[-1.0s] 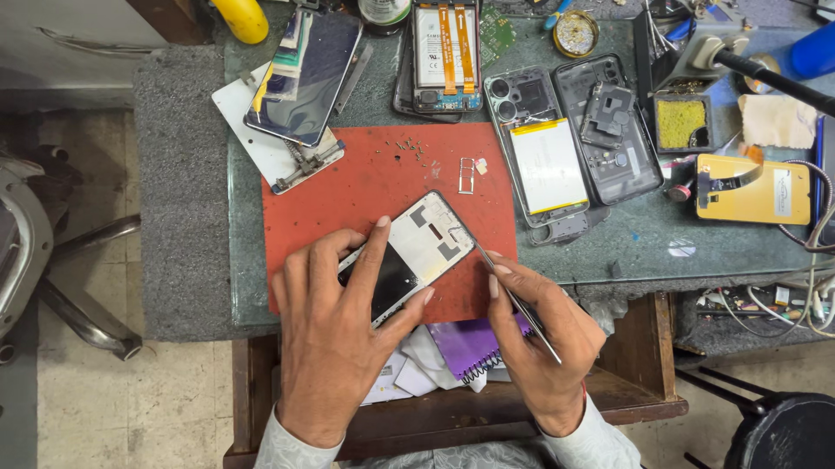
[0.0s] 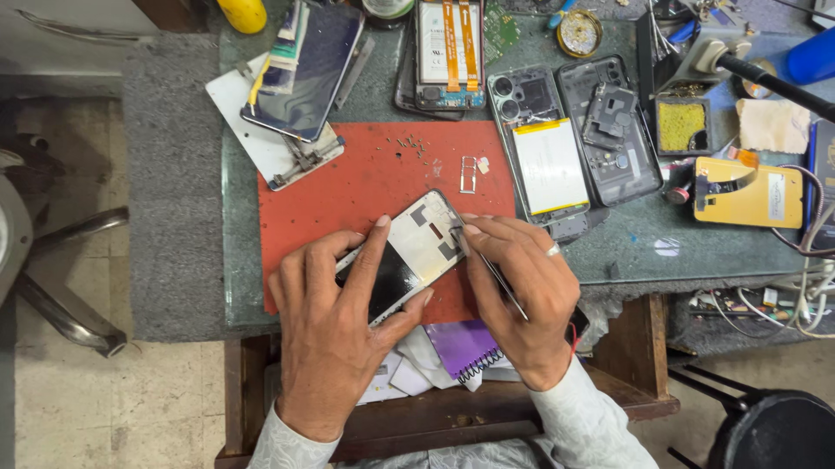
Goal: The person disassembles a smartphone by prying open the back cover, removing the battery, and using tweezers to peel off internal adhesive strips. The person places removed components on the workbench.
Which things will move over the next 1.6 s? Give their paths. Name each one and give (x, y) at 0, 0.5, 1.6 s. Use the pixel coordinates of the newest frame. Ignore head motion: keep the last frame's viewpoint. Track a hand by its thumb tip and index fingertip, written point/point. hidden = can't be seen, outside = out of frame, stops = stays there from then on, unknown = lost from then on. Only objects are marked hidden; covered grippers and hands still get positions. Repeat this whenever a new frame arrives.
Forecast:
metal tweezers: (497, 276) (500, 262) (474, 284)
right hand: (474, 252)/(477, 237) (466, 232)/(469, 218) (445, 251)/(443, 240)

